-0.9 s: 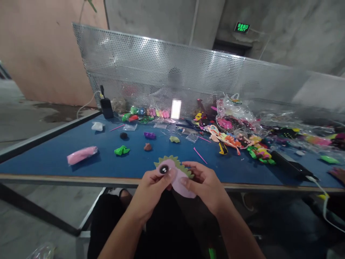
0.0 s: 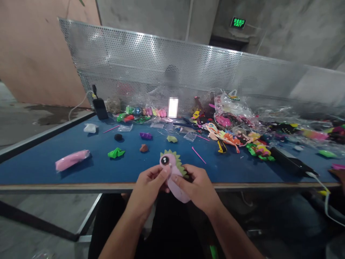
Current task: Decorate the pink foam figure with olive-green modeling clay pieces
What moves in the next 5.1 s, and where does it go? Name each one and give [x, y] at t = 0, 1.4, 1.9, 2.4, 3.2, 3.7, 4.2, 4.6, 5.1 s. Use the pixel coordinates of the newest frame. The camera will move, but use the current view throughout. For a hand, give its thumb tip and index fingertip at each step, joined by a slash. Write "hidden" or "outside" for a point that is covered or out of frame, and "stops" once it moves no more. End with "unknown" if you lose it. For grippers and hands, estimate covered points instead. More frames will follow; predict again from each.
pink foam figure with green spikes: [175, 176] [175, 166] stops
olive-green clay lump: [172, 139] [172, 138] [177, 133] [174, 135] [175, 136] [180, 135] stops
left hand: [170, 167]/[173, 170] [172, 165]/[168, 153] [176, 138]/[176, 128] [172, 136]/[174, 135] [173, 138]/[174, 134] [171, 134]/[170, 132] [171, 133]/[169, 130] stops
right hand: [172, 177]/[175, 179] [172, 142]/[172, 135] [177, 134]/[175, 130] [173, 134]/[171, 133] [175, 133]/[173, 133] [174, 135]/[175, 137] [173, 139]/[170, 140] [174, 136]/[173, 138] [173, 138]/[173, 135]

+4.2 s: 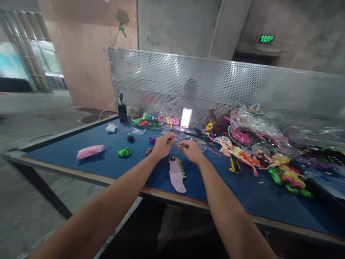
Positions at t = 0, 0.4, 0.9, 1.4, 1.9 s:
right hand: [179, 146]/[177, 147] [181, 143]/[180, 145] [180, 146]/[180, 142] [179, 140]/[182, 145] [183, 138]/[188, 145]

